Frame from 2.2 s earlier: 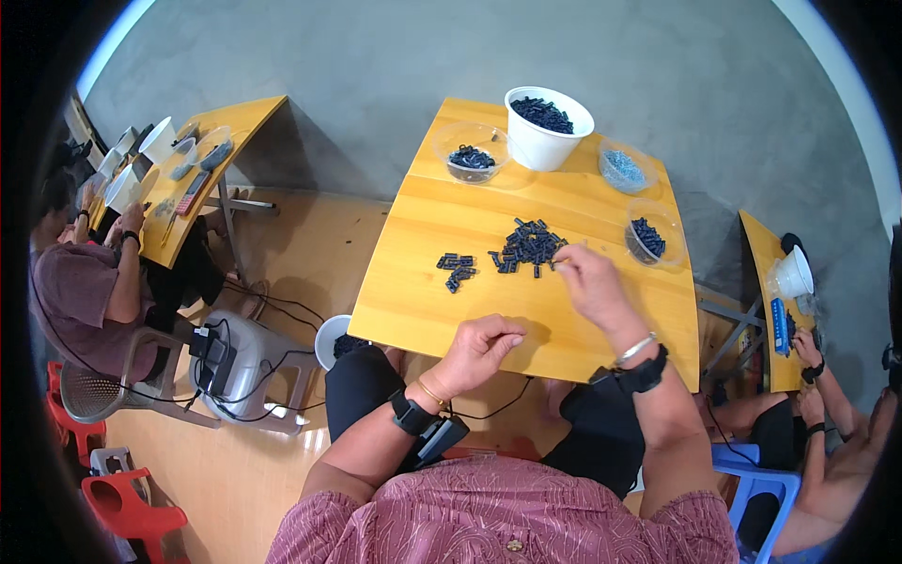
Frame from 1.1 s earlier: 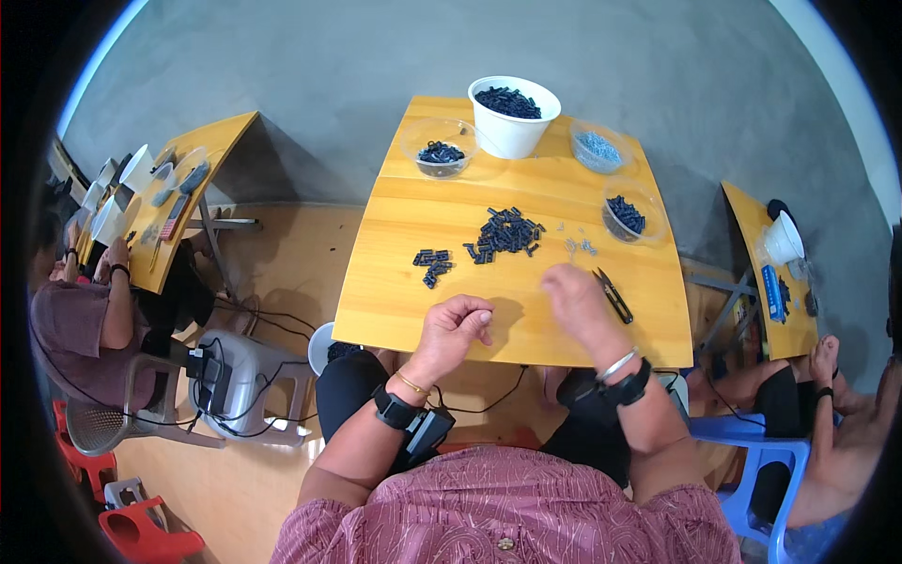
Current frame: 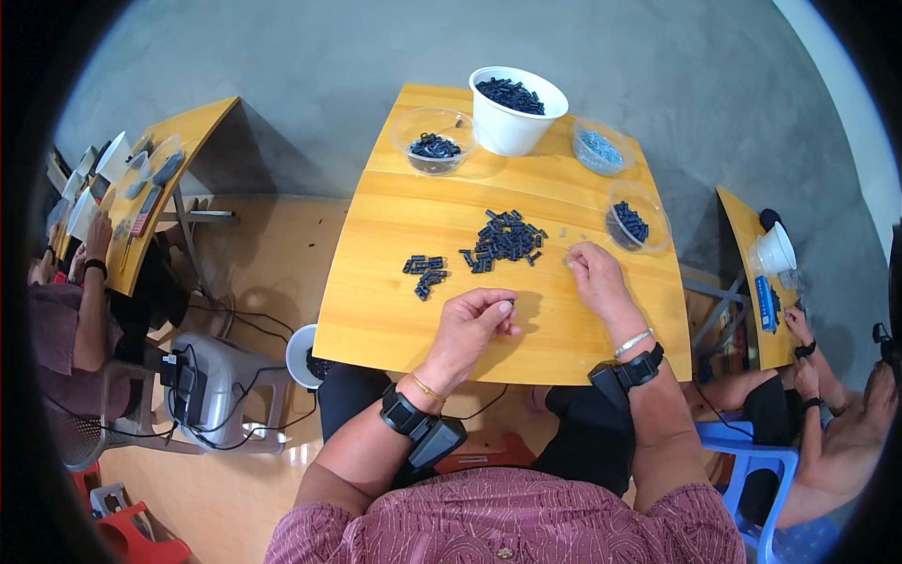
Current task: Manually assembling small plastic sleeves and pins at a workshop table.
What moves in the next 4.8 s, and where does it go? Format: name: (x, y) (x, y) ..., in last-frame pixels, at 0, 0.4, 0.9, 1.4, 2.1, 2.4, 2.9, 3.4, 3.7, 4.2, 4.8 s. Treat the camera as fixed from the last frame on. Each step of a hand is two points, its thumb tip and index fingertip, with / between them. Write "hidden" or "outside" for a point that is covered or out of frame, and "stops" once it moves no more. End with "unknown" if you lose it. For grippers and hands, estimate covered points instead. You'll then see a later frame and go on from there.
left hand: (504, 308)/(514, 301) (505, 305)/(515, 301) (489, 299)/(501, 291) (496, 305)/(505, 293) (493, 306)/(504, 295) (492, 303)/(504, 298) (496, 308)/(505, 304) (500, 309)/(504, 300) (496, 309)/(502, 297) (504, 316)/(510, 306) (505, 321)/(508, 315)
right hand: (572, 267)/(575, 259) (560, 267)/(561, 263) (533, 295)/(533, 291) (535, 305)/(537, 295) (537, 296)/(534, 285) (525, 299)/(524, 295) (522, 303)/(515, 298) (521, 308)/(515, 300) (522, 308)/(515, 302) (523, 306)/(518, 305) (528, 317)/(517, 311)

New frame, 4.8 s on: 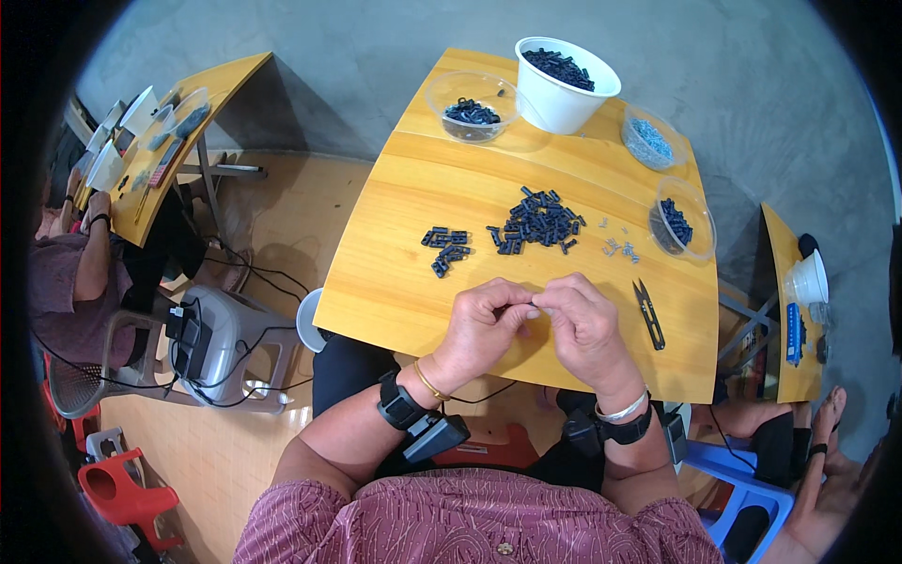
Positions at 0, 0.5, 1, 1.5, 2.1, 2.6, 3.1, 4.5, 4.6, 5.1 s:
dark plastic sleeve: hidden hidden hidden hidden (541, 310) (535, 298) (531, 290) (530, 298) stops
dark plastic pin: hidden hidden hidden (565, 248) (564, 246) (556, 268) (555, 280) (538, 299) stops
right hand: (555, 312)/(544, 304) (553, 324)/(542, 316) (549, 310)/(533, 303) (551, 323)/(534, 288) (575, 255)/(575, 246) (564, 280)/(567, 277) (553, 290)/(549, 273) (544, 304)/(547, 304) stops

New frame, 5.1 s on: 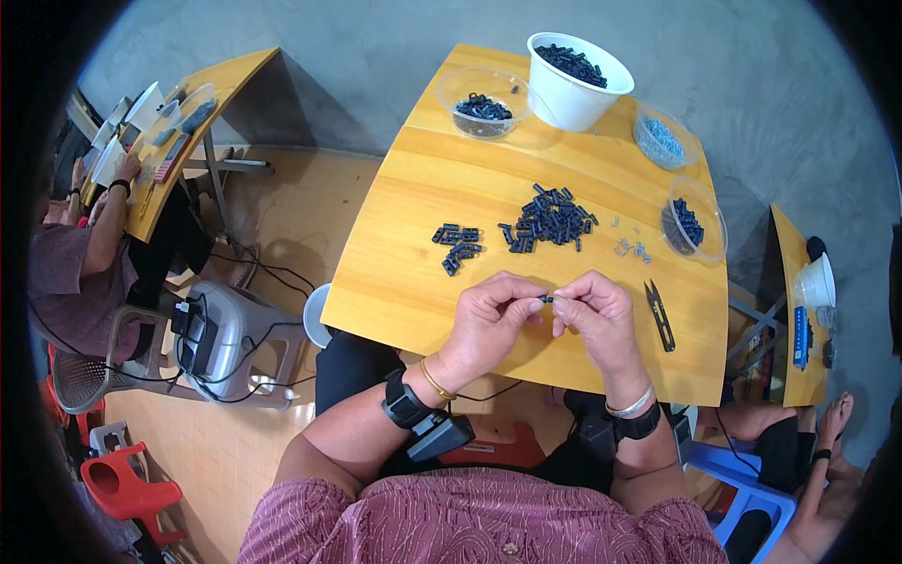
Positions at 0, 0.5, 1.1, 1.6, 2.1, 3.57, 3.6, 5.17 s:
dark plastic sleeve: (543, 298) (545, 304) (544, 299) (548, 296) (543, 297) hidden hidden (566, 334)
left hand: (533, 305)/(541, 297) (533, 310)/(543, 305) (539, 307)/(546, 303) (539, 303)/(547, 298) (529, 299)/(535, 287) (537, 328)/(534, 329) (537, 329)/(535, 330) (559, 343)/(560, 354)
right hand: (556, 303)/(559, 303) (556, 311)/(559, 312) (549, 303)/(549, 303) (558, 302)/(557, 299) (552, 310)/(554, 308) (553, 266)/(547, 262) (550, 267)/(541, 263) (576, 358)/(583, 343)

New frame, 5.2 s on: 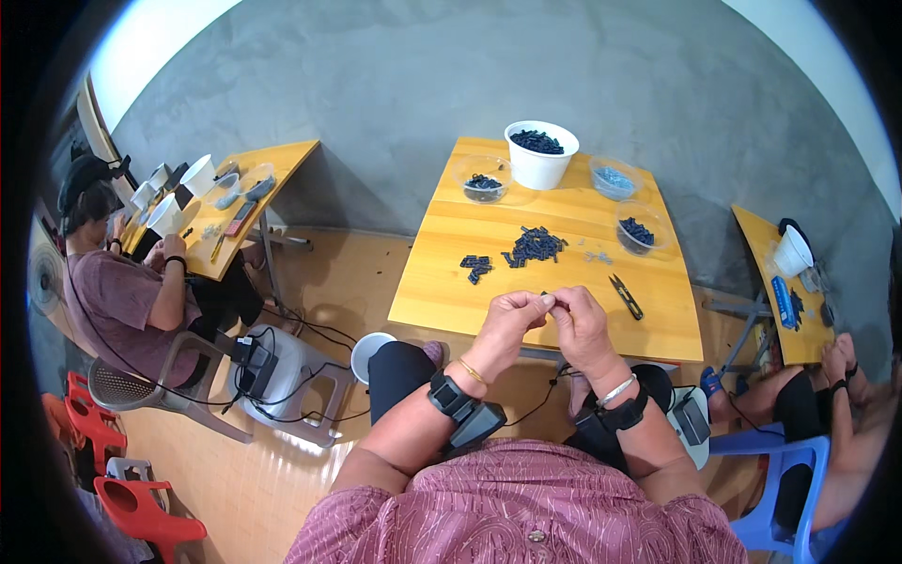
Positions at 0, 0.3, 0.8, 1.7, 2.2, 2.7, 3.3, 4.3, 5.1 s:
dark plastic sleeve: (544, 295) (554, 312) (554, 307) hidden hidden hidden hidden hidden hidden
dark plastic sleeve: hidden hidden hidden hidden hidden hidden hidden (531, 313) (499, 286)
left hand: (541, 302)/(544, 310) (544, 318)/(546, 321) (542, 314)/(544, 318) (512, 319)/(516, 321) (506, 312)/(514, 313) (506, 312)/(514, 313) (504, 311)/(511, 312) (525, 316)/(530, 319) (492, 289)/(500, 287)
right hand: (554, 310)/(555, 297) (568, 313)/(564, 305) (565, 314)/(563, 304) (534, 264)/(531, 259) (518, 260)/(512, 250) (521, 278)/(513, 263) (554, 274)/(552, 267) (543, 314)/(542, 301) (535, 310)/(542, 305)

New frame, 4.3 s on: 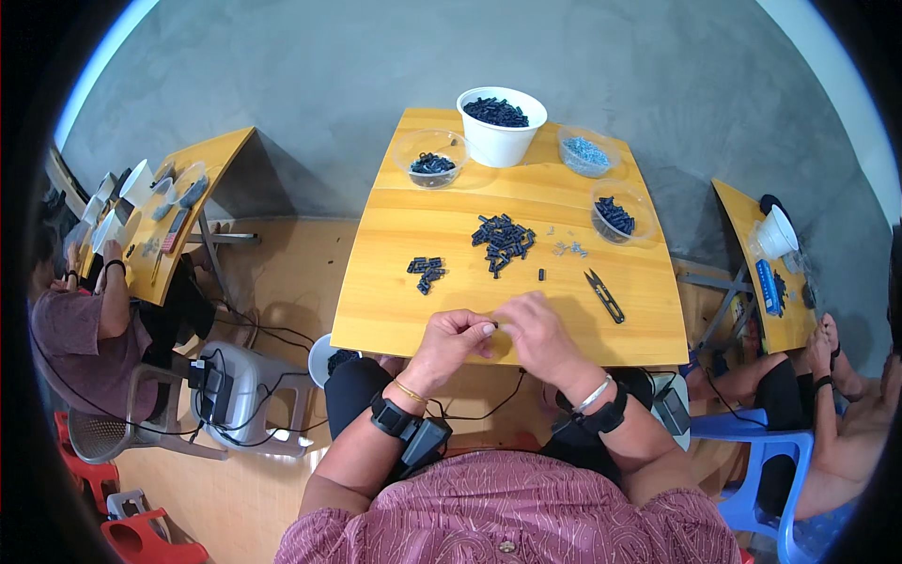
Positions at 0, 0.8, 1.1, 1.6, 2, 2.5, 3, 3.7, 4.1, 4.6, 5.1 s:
dark plastic sleeve: (495, 326) (454, 295) (463, 293) (471, 311) (477, 314) (475, 309) (476, 308) (509, 367) (512, 376) (507, 366) (503, 357)
dark plastic pin: hidden (492, 305) (483, 281) stops
left hand: (488, 329)/(494, 331) (446, 299)/(456, 295) (454, 295)/(465, 296) (463, 315)/(470, 309) (472, 319)/(478, 313) (469, 316)/(475, 309) (469, 313)/(477, 310) (489, 363)/(509, 373) (492, 373)/(511, 385) (496, 369)/(507, 388) (486, 354)/(502, 368)
right hand: (508, 327)/(506, 313) (499, 317)/(506, 311) (491, 298)/(497, 296) (564, 228)/(568, 229) (552, 225)/(559, 226) (553, 232)/(552, 226) (551, 236)/(552, 235) (541, 366)/(537, 358) (532, 380)/(531, 375) (526, 385)/(523, 383) (490, 404)/(505, 341)

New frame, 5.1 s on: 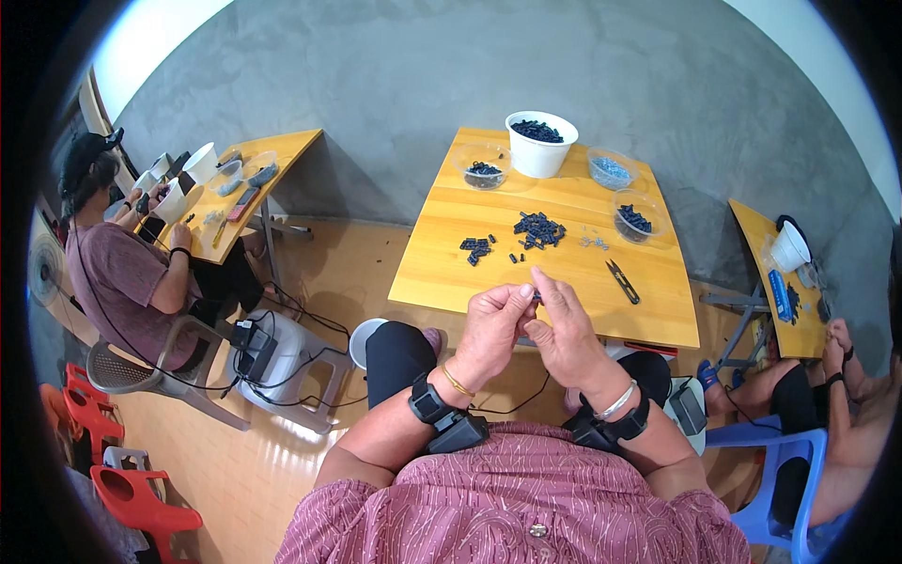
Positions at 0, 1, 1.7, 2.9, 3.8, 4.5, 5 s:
dark plastic sleeve: (536, 293) (496, 295) (508, 291) (526, 314) (534, 291) hidden hidden
dark plastic pin: (521, 257) (522, 259) (543, 284) hidden hidden hidden hidden
left hand: (523, 289)/(535, 304) (486, 295)/(491, 298) (494, 295)/(504, 293) (513, 310)/(522, 317) (532, 294)/(535, 293) (539, 306)/(537, 304) (534, 308)/(531, 310)
right hand: (524, 325)/(538, 271) (530, 269)/(528, 260) (551, 284)/(546, 283) (539, 321)/(533, 326) (540, 300)/(543, 296) (551, 264)/(548, 258) (545, 275)/(539, 271)

